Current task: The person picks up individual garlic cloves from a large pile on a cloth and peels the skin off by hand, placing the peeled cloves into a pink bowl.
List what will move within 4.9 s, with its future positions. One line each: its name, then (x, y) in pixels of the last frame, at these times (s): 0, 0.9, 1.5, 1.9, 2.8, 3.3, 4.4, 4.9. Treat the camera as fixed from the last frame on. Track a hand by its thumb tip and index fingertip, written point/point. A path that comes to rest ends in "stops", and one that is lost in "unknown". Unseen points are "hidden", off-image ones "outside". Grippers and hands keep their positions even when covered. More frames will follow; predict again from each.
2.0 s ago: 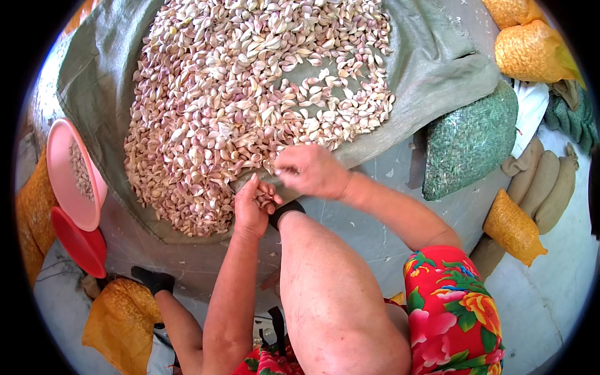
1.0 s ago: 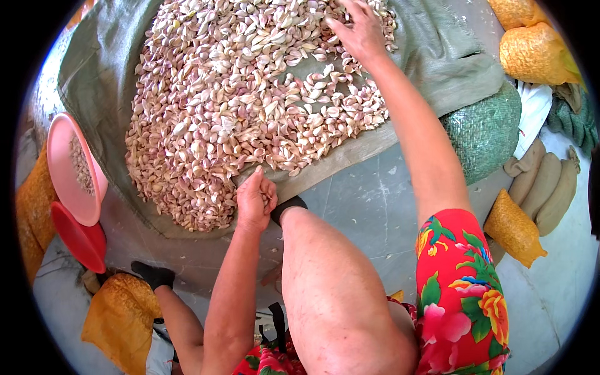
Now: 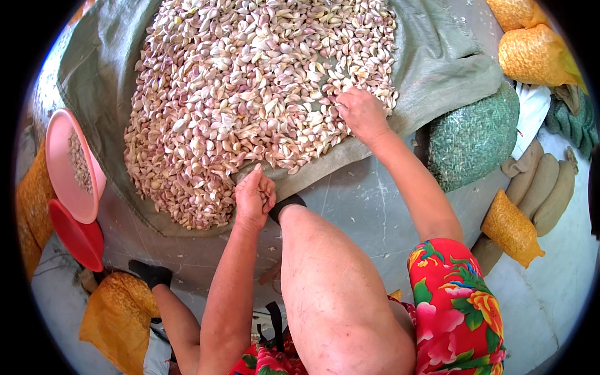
handful of small garlic cloves: (264, 196) (293, 163) hidden hidden (291, 175) (292, 175) hidden hidden
white garlic clove: hidden (304, 135) (304, 143) (303, 148) (300, 149) (297, 147) (293, 147) (299, 138)
left hand: (257, 165)/(260, 187) (293, 136)/(298, 145) (299, 143)/(301, 154) (297, 144)/(300, 156) (293, 146)/(301, 153) (292, 144)/(300, 153) (281, 138)/(292, 148) (289, 131)/(297, 145)
right hand: (344, 105)/(342, 103) (311, 141)/(309, 131) (308, 146)/(304, 141) (306, 151)/(300, 148) (304, 152)/(302, 148) (301, 149)/(297, 143) (295, 151)/(293, 143) (302, 139)/(298, 125)

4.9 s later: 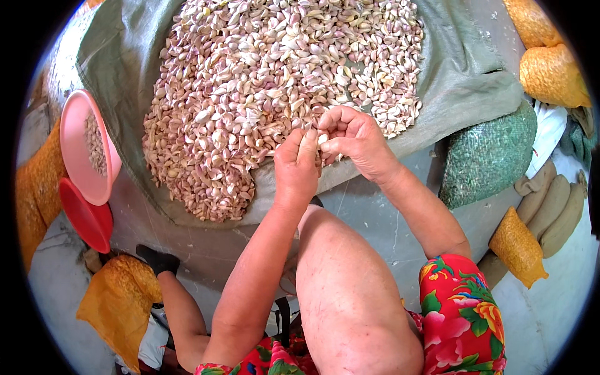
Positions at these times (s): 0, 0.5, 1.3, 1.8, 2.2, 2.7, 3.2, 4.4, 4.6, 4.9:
handful of small garlic cloves: hidden (308, 158) (296, 159) (293, 164) hidden hidden hidden hidden hidden hidden
left hand: (313, 132)/(320, 147) (305, 127)/(316, 136) (292, 129)/(300, 141) (284, 126)/(285, 153) (160, 137)/(172, 152) (66, 177)/(75, 176) (220, 148)/(217, 132) (296, 191)/(298, 182) stops
right hand: (326, 142)/(323, 127) (337, 141)/(328, 130) (348, 99)/(347, 98) (372, 58)/(368, 55) (378, 63)/(376, 58) (370, 45)/(364, 37) (327, 34)/(340, 12) (398, 98)/(398, 93) (396, 94)/(395, 90) (363, 91)/(363, 85)

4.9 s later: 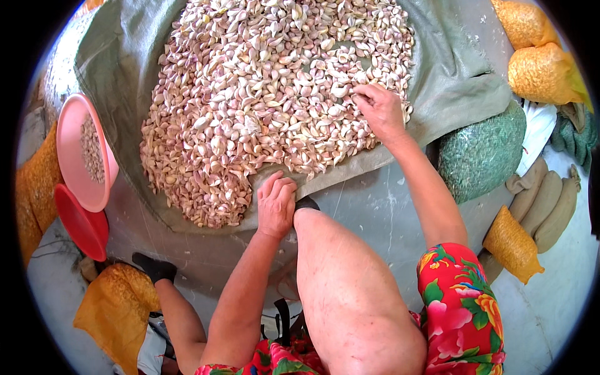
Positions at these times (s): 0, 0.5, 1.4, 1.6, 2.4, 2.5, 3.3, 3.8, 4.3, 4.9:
white garlic clove: hidden hidden hidden (329, 112) (319, 132) (318, 134) (310, 150) (315, 149) (316, 142) (309, 146)
left hand: (293, 195)/(294, 186) (293, 196)/(296, 186) (295, 176)/(293, 176) (295, 176)/(293, 175) (314, 137)/(317, 128) (315, 140)/(316, 131) (310, 159)/(307, 148) (315, 162)/(313, 149) (303, 145)/(305, 136) (309, 149)/(309, 141)
right hand: (358, 98)/(358, 92) (346, 94)/(347, 89) (334, 113)/(335, 106) (332, 115)/(333, 108) (329, 138)/(323, 129) (330, 137)/(324, 130) (319, 152)/(312, 144) (319, 151)/(312, 142) (315, 143)/(311, 135) (318, 142)/(312, 137)

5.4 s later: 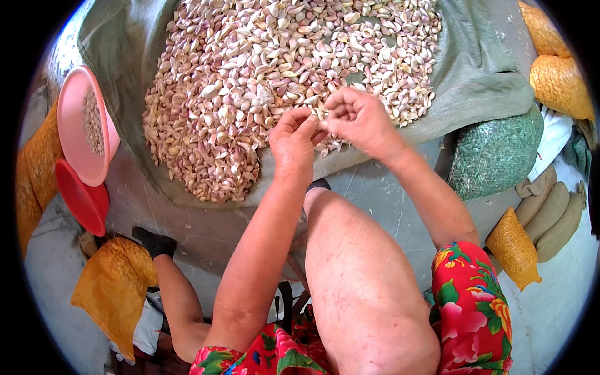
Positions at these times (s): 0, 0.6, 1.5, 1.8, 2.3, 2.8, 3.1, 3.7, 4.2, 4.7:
white garlic clove: (322, 120) (314, 129) (321, 134) (326, 136) hidden hidden hidden hidden hidden hidden
pale garlic clove: hidden hidden hidden hidden hidden hidden hidden hidden (282, 62) (284, 91)
left hand: (313, 115)/(313, 112) (307, 118)/(302, 113) (322, 138)/(320, 147) (326, 139)/(326, 149) (322, 134)/(324, 142) (296, 131)/(304, 127) (252, 125)/(272, 135) (252, 126)/(264, 141) (261, 103)/(268, 95) (280, 91)/(281, 90)
right hand: (328, 123)/(328, 111) (317, 130)/(318, 115) (323, 131)/(323, 134) (326, 131)/(326, 135) (331, 136)/(328, 133) (325, 110)/(325, 107) (314, 95)/(319, 93) (278, 40)/(270, 38) (288, 65)/(281, 56) (292, 93)/(283, 86)

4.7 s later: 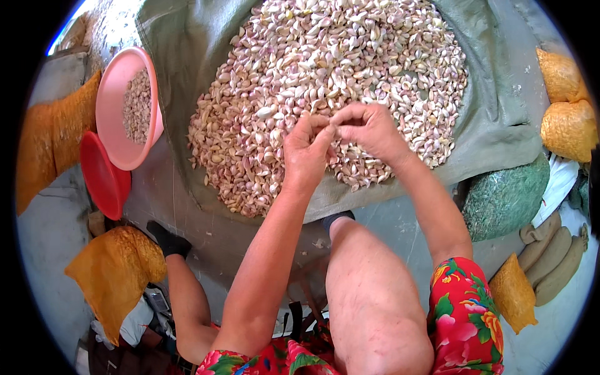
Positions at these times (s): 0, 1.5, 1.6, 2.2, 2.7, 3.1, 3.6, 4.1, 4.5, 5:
pinkish garlic clove: hidden hidden hidden hidden (381, 114) (383, 137) (390, 132) (383, 131) (342, 117) hidden
left hand: (330, 126)/(330, 125) (329, 185)/(321, 195) (329, 186)/(321, 195) (330, 185)/(322, 192) (327, 184)/(321, 192) (331, 179)/(335, 174) (283, 183)/(285, 177) (82, 229)/(84, 218) (305, 151)/(314, 149) (291, 153)/(298, 150)
right hand: (339, 130)/(333, 122) (370, 149)/(371, 138) (374, 121)/(377, 119) (353, 81)/(349, 78) (380, 113)/(378, 111) (383, 135)/(382, 132) (391, 133)/(389, 129) (378, 132)/(378, 127) (345, 115)/(342, 111) (339, 76)/(333, 75)

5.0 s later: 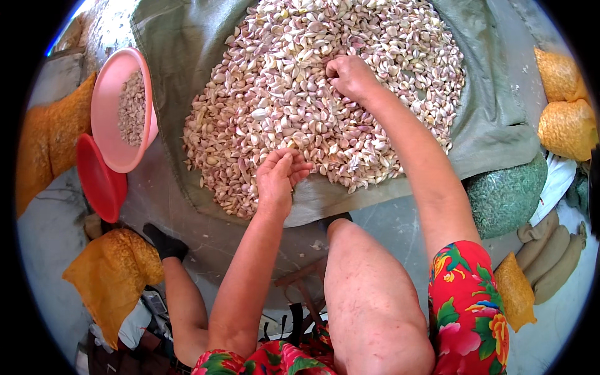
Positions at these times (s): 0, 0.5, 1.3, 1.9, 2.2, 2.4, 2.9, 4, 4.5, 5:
pale garlic clove: (331, 80) (329, 126) (327, 143) hidden hidden hidden hidden hidden hidden hidden
left hand: (288, 154)/(294, 151) (325, 130)/(327, 121) (327, 148)/(327, 144) (311, 144)/(310, 144) (313, 143)/(314, 140) (309, 155)/(309, 150) (333, 204)/(336, 198) (322, 149)/(338, 150) (339, 187)/(333, 209) (339, 185)/(334, 206)
right hand: (336, 77)/(330, 76) (334, 125)/(331, 124) (329, 141)/(329, 143) (379, 41)/(389, 26) (361, 56)/(380, 40) (315, 106)/(323, 79) (365, 153)/(367, 144) (356, 140)/(353, 135) (442, 80)/(444, 71) (394, 66)/(393, 65)

